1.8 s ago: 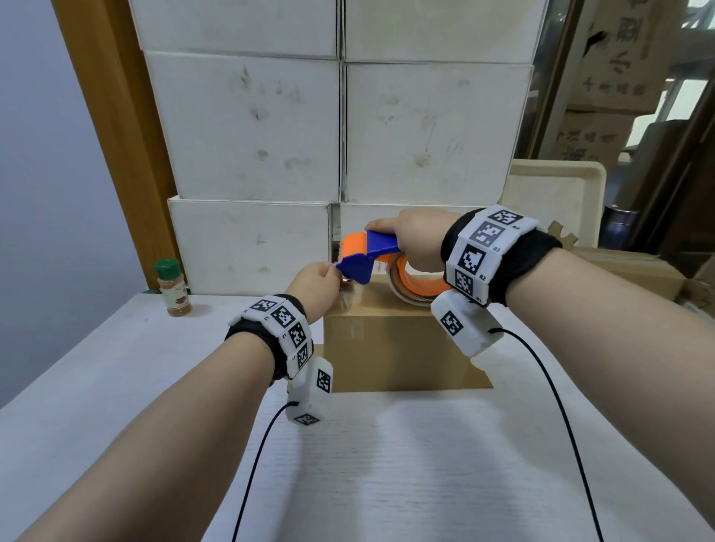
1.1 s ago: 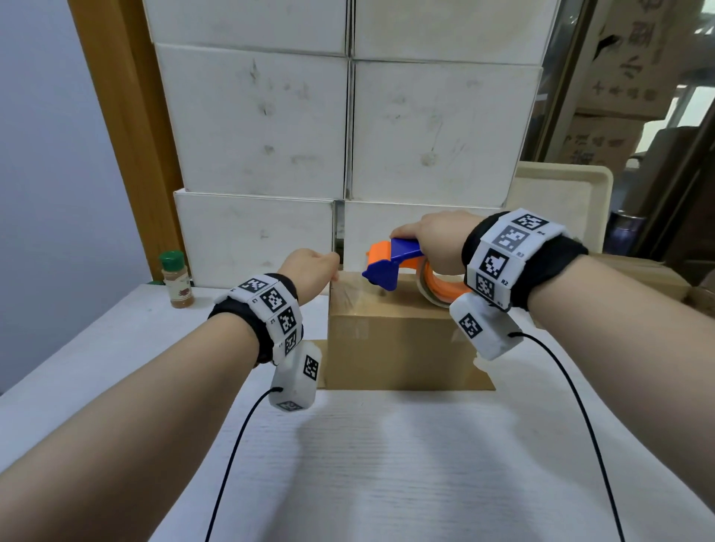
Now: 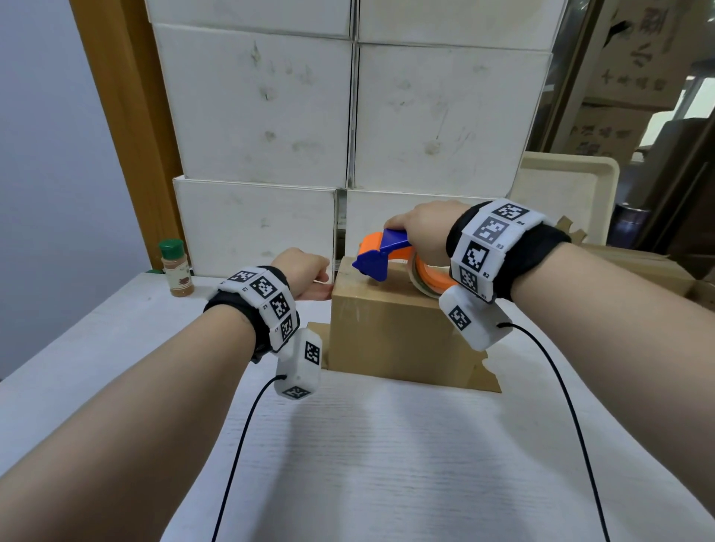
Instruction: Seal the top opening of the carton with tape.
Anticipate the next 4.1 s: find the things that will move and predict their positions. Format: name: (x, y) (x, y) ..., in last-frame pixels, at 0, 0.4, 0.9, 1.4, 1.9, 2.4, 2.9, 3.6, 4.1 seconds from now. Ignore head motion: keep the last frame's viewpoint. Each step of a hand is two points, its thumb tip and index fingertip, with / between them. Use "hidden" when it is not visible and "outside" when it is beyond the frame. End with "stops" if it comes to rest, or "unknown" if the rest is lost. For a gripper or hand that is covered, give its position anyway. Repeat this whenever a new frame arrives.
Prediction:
brown cardboard carton: (404, 329) (403, 327) (402, 327) (402, 328) (404, 328) (405, 330) (408, 331) (419, 333) (424, 333)
blue and orange tape dispenser: (408, 262) (404, 265) (404, 264) (401, 268) (402, 268) (402, 268) (408, 265) (422, 266) (457, 267)
left hand: (324, 264)/(324, 272) (327, 269)/(325, 280) (333, 275)/(339, 296) (340, 286)/(346, 298) (322, 279)/(328, 290) (354, 259)/(362, 271) (352, 259)/(349, 265) (359, 262)/(356, 271) (359, 263)/(354, 265)
right hand: (424, 246)/(393, 235) (419, 253)/(391, 238) (418, 252)/(393, 239) (412, 257)/(386, 246) (416, 260)/(387, 246) (415, 260)/(387, 244) (423, 252)/(397, 236) (441, 253)/(405, 237) (460, 251)/(435, 241)

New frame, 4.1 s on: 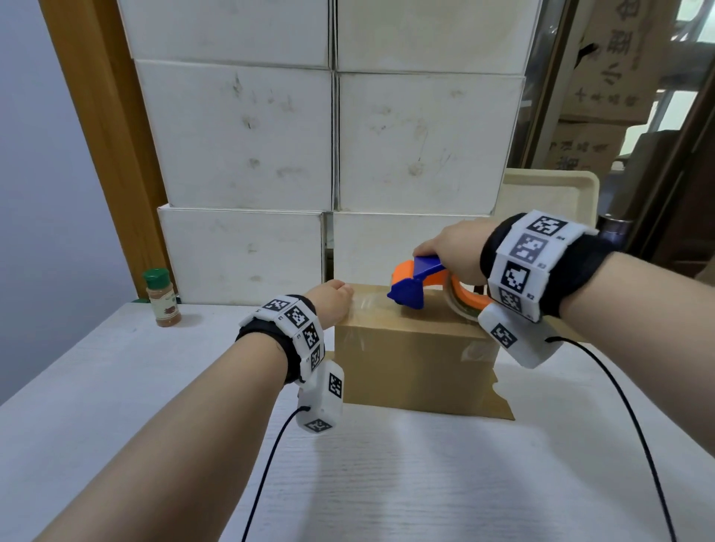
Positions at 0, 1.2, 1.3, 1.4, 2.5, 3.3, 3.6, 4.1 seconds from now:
brown cardboard carton: (413, 356) (364, 353) stops
blue and orange tape dispenser: (442, 288) (389, 293) (389, 293) (388, 294) (389, 293) (426, 289) (428, 293) (425, 295)
left hand: (346, 286)/(341, 288) (314, 287)/(308, 269) (328, 288)/(323, 273) (333, 280)/(328, 281) (332, 284)/(329, 292) (333, 284)/(330, 285) (338, 286)/(333, 284) (341, 292)/(332, 286)
right hand: (444, 273)/(420, 263) (402, 282)/(381, 265) unknown

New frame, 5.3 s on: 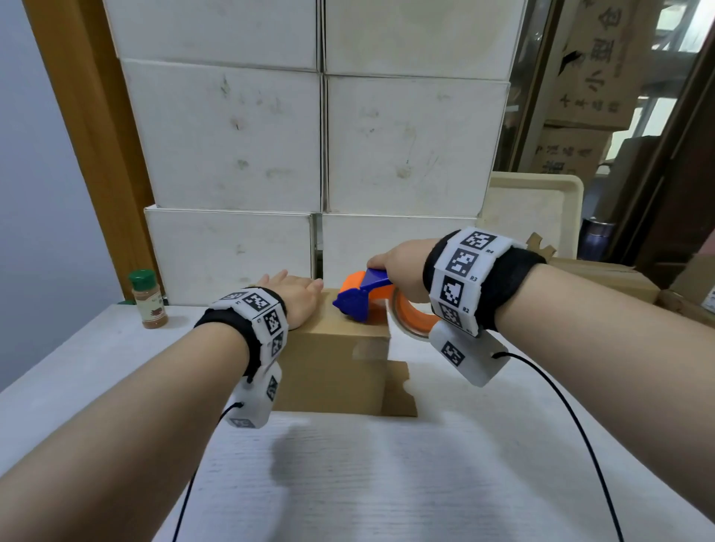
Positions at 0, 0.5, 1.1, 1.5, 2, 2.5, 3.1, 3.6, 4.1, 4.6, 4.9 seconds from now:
brown cardboard carton: (306, 355) (291, 354) (290, 349) (274, 348) (268, 347) (263, 346) (265, 345) stops
blue and orange tape dispenser: (390, 302) (406, 308) (404, 310) (390, 313) (401, 326) (416, 349) (385, 325) (390, 362) (408, 349) (408, 349) (416, 351)
left hand: (310, 284)/(312, 279) (304, 282)/(300, 280) (326, 291)/(322, 298) (318, 293)/(314, 292) (314, 284)/(310, 286) (314, 284)/(305, 286) (324, 282)/(311, 286) stops
right hand: (408, 293)/(376, 270) (423, 296)/(387, 278) (422, 300)/(385, 277) (410, 302)/(372, 277) (418, 325)/(373, 281) (426, 349)/(388, 306) (379, 322)/(358, 310) (404, 354)/(387, 337) (423, 336)/(417, 330) (426, 339)/(422, 330) (435, 347)/(433, 343)

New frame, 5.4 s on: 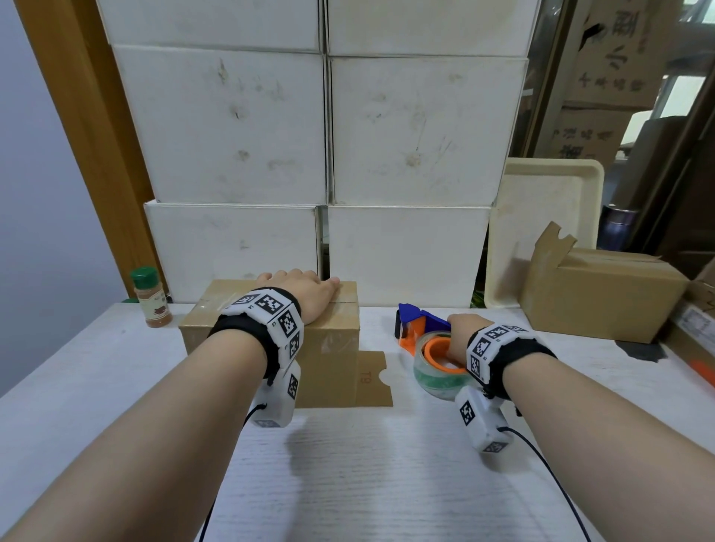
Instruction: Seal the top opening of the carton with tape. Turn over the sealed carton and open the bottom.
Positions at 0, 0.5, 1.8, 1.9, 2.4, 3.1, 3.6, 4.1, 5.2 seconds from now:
brown cardboard carton: (275, 344) (275, 345) (322, 341) stops
blue and orange tape dispenser: (435, 351) (435, 351) (431, 378) stops
left hand: (333, 276)/(315, 285) (325, 276)/(313, 284) (350, 287)/(347, 286) (351, 281)/(349, 285) (351, 278)/(347, 289) (354, 275)/(345, 284) (355, 275)/(347, 283) (349, 279)/(346, 285) (346, 273)/(307, 291)
right hand: (450, 350)/(450, 345) (446, 349)/(450, 330) (358, 261)/(353, 266) (360, 259)/(356, 261) (371, 254)/(375, 249) (390, 257)/(361, 264) (401, 264)/(365, 276) (380, 250)/(380, 264) (359, 275)/(363, 289)

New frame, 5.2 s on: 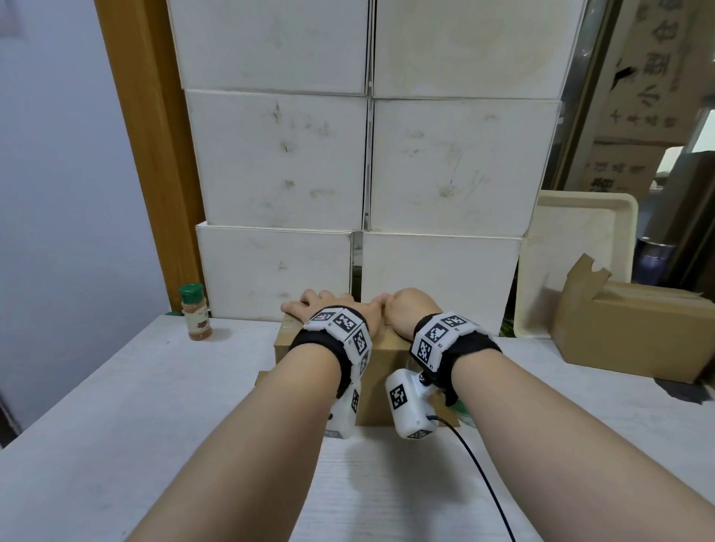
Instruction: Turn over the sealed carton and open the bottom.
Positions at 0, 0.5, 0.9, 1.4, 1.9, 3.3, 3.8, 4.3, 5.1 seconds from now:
brown cardboard carton: (357, 364) (358, 365) (355, 366) (356, 366) (357, 366) (372, 300) (379, 301) (388, 299) (353, 299)
left hand: (382, 298)/(342, 312) (350, 296)/(333, 318) (319, 291)/(298, 318) (299, 289)/(291, 306) (300, 291)/(297, 307) (302, 324)/(326, 327) (318, 341)/(334, 332) (345, 355)/(346, 359) (268, 319)/(270, 313)
right hand: (393, 300)/(395, 313) (393, 299)/(399, 315) (409, 298)/(402, 288) (420, 310)/(418, 304) (429, 305)/(417, 316) (402, 196)/(387, 209) (396, 188)/(397, 214) (380, 192)/(374, 222) (415, 239)/(412, 266)

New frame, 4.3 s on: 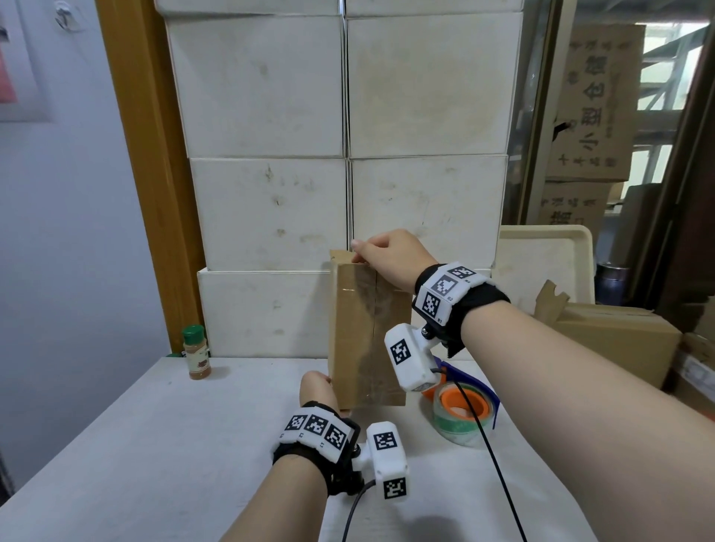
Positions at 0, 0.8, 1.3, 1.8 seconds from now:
brown cardboard carton: (370, 330) (340, 332) (343, 358) (345, 365)
left hand: (335, 384)/(336, 387) (265, 354)/(266, 348) (266, 360)/(277, 358) (268, 369)/(271, 370)
right hand: (357, 240)/(353, 264) (390, 276)/(391, 299) (397, 303)/(399, 348) (407, 308)/(405, 353)

